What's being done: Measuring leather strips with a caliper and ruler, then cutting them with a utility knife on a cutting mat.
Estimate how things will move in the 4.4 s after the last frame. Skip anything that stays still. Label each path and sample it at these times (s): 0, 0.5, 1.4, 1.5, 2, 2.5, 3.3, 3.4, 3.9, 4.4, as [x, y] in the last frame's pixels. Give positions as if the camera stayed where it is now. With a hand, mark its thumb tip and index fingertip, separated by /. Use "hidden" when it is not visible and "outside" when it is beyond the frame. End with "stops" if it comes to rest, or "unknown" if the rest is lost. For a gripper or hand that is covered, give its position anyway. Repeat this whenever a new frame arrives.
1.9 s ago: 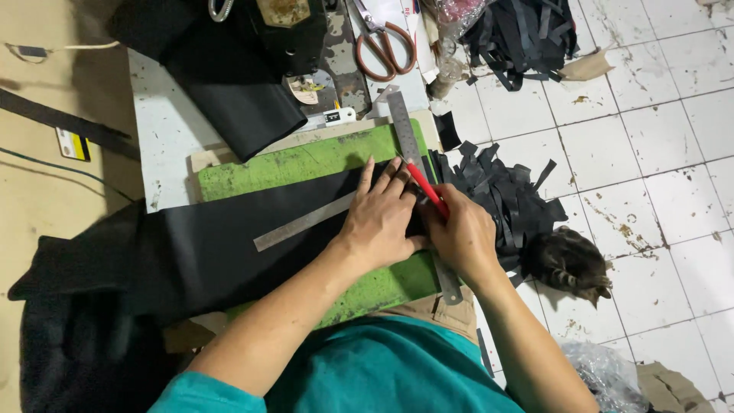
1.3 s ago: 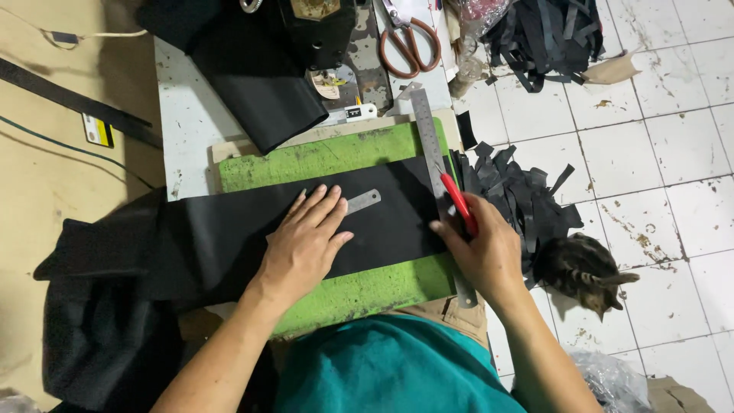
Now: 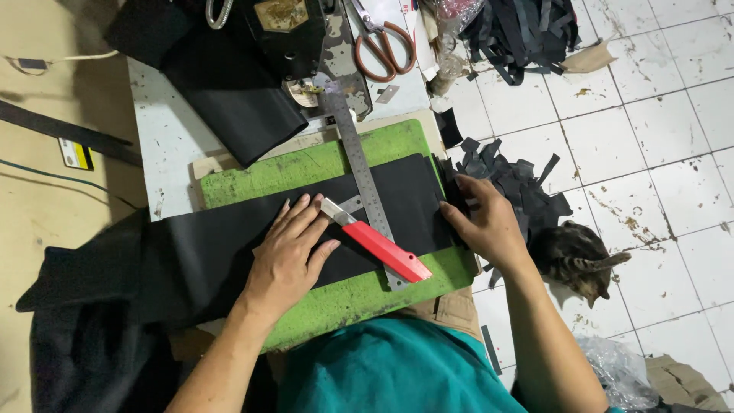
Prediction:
thin black leather offcut: [454, 201] [459, 217] hidden hidden hidden hidden hidden hidden hidden hidden
left hand: [339, 243]/[328, 217] [340, 242]/[329, 217] [330, 240]/[314, 214] [337, 229]/[326, 210] [414, 210]/[407, 201] [428, 211]/[402, 211] [419, 214]/[400, 200] stops
right hand: [440, 209]/[458, 181] [473, 222]/[473, 210] [486, 207]/[481, 197] [471, 208]/[464, 194] [461, 201]/[450, 188] [424, 236]/[425, 197] [428, 234]/[428, 205] [428, 233]/[428, 204] [429, 230]/[430, 206] [436, 218]/[432, 212]

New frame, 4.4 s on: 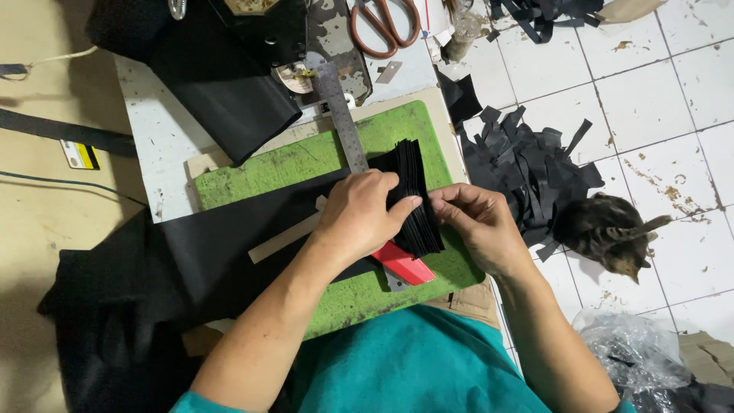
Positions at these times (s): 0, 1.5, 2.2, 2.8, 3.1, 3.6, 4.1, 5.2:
left hand: [412, 204]/[394, 184] [410, 206]/[395, 185] [412, 203]/[396, 182] [417, 203]/[397, 186] [420, 204]/[396, 196] [424, 203]/[394, 206] [429, 204]/[395, 208] [430, 198]/[395, 206]
right hand: [431, 206]/[428, 199] [425, 223]/[426, 199] stops

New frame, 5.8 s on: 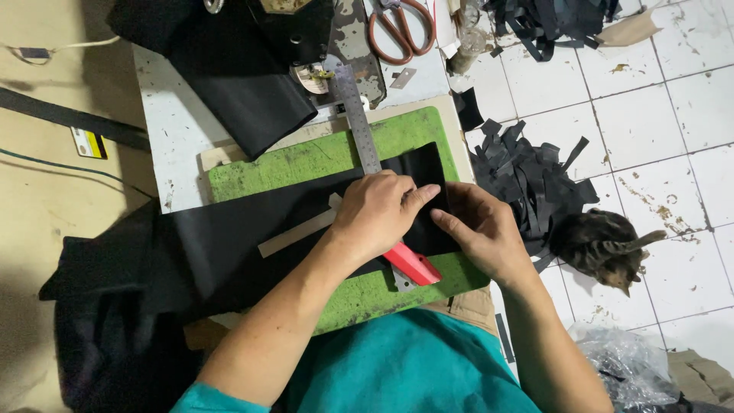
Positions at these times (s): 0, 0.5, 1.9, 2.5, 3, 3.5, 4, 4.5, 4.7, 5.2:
red utility knife: [392, 252] [392, 252] [379, 232] [329, 224] [339, 238] [309, 231] [262, 228] stops
long steel ruler: [372, 171] [372, 171] [382, 180] [377, 176] [368, 179] [368, 179] [363, 175] [354, 178] [351, 173] [351, 172]
short steel ruler: [311, 226] [311, 226] [327, 222] [277, 214] [393, 224] [451, 206] [460, 212] [445, 218] [442, 221] [438, 222]
left hand: [433, 192]/[409, 206] [413, 211]/[410, 202] [321, 239]/[306, 228] [268, 240]/[265, 238] [371, 266]/[359, 222] [309, 246]/[315, 224] [376, 244]/[382, 181] [366, 260]/[373, 196] [363, 264]/[371, 194] [367, 270]/[371, 189]
right hand: [428, 219]/[434, 193] [442, 215]/[430, 191] [387, 252]/[396, 224] [336, 243]/[347, 218] [447, 196]/[443, 191] [510, 187]/[504, 182] [512, 193]/[506, 182] [490, 201]/[488, 187] [486, 202]/[485, 189] [484, 205]/[481, 192]

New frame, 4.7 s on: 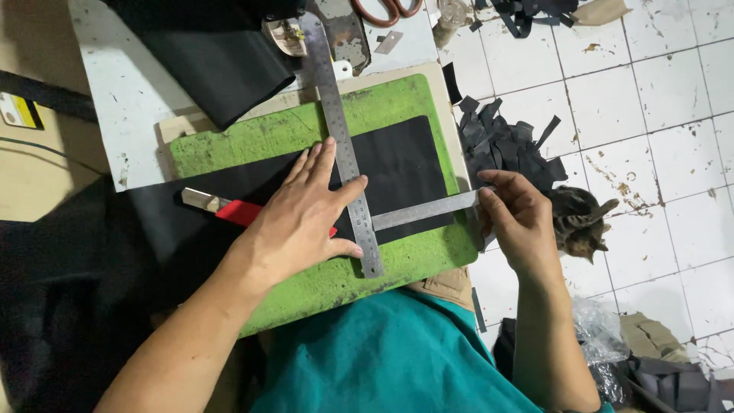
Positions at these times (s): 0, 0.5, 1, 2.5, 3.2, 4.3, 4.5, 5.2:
short steel ruler: [436, 208] [434, 208] [431, 209] [421, 170] [407, 139] [410, 137] [409, 138] [423, 220]
left hand: [356, 254]/[365, 179] [359, 259]/[364, 172] [358, 264]/[356, 176] [361, 265]/[336, 164] stops
right hand: [483, 189]/[481, 175] [482, 192]/[478, 178] [478, 193]/[474, 181] [480, 157]/[478, 141] [457, 131]/[452, 119] [459, 131]/[455, 118] [457, 131]/[453, 118] [486, 204]/[486, 187]

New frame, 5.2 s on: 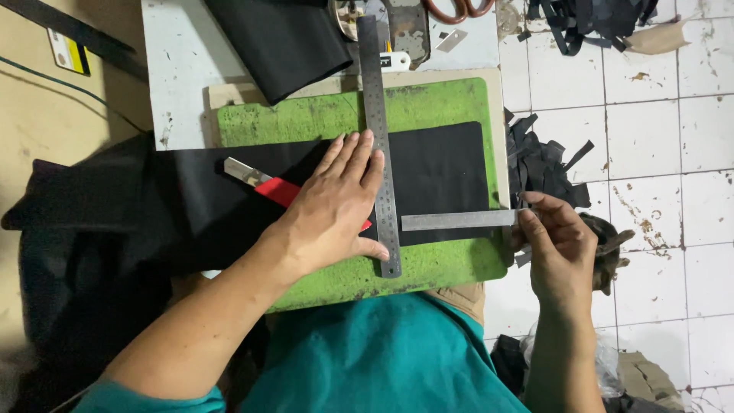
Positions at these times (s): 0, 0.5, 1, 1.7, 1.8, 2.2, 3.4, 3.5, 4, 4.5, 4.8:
red utility knife: [282, 193] [282, 193] [282, 193] [282, 193] [282, 193] [282, 193] [282, 193] [278, 184] [201, 3] [419, 178] [410, 166]
short steel ruler: [470, 219] [461, 221] [462, 221] [468, 163] [450, 156] stops
brown-handled scissors: [459, 6] [459, 6] [459, 6] [459, 6] [459, 6] outside outside stops
left hand: [384, 257]/[375, 152] [385, 256]/[373, 150] [386, 258]/[374, 149] [384, 257]/[380, 154] [387, 255]/[381, 155] [390, 253]/[380, 164] [366, 136]/[392, 132] [367, 143]/[387, 142] [384, 190]/[380, 179] [372, 200]/[379, 147] [376, 185]/[380, 149]
right hand: [525, 214]/[526, 197] [512, 213]/[513, 196] [512, 212]/[511, 195] [500, 211]/[509, 192] [481, 200]/[487, 187] [465, 4]/outside [301, 168]/[312, 144] [280, 193]/[299, 169] [251, 82]/[243, 54] [429, 225]/[429, 170] [418, 207]/[422, 156]

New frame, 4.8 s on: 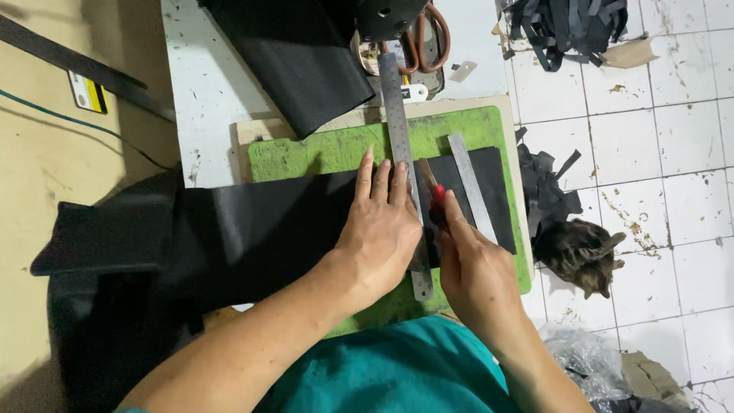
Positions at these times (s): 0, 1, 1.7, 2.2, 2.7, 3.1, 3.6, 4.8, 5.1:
red utility knife: [440, 203] [441, 256] [467, 241] [428, 195] [450, 296] [489, 281] [431, 196] [442, 201] [428, 189]
left hand: [403, 220]/[405, 185] [407, 245]/[403, 183] [417, 257]/[404, 183] [404, 231]/[399, 196] [417, 257]/[398, 182] [416, 261]/[397, 177] [405, 234]/[399, 195] [403, 244]/[403, 194] [409, 235]/[401, 199]
right hand: [447, 241]/[449, 192] [451, 292]/[451, 245] [480, 292]/[480, 233] [439, 233]/[434, 183] [459, 340]/[456, 289] [502, 333]/[498, 272] [437, 230]/[437, 183] [450, 240]/[457, 194] [438, 228]/[434, 179]

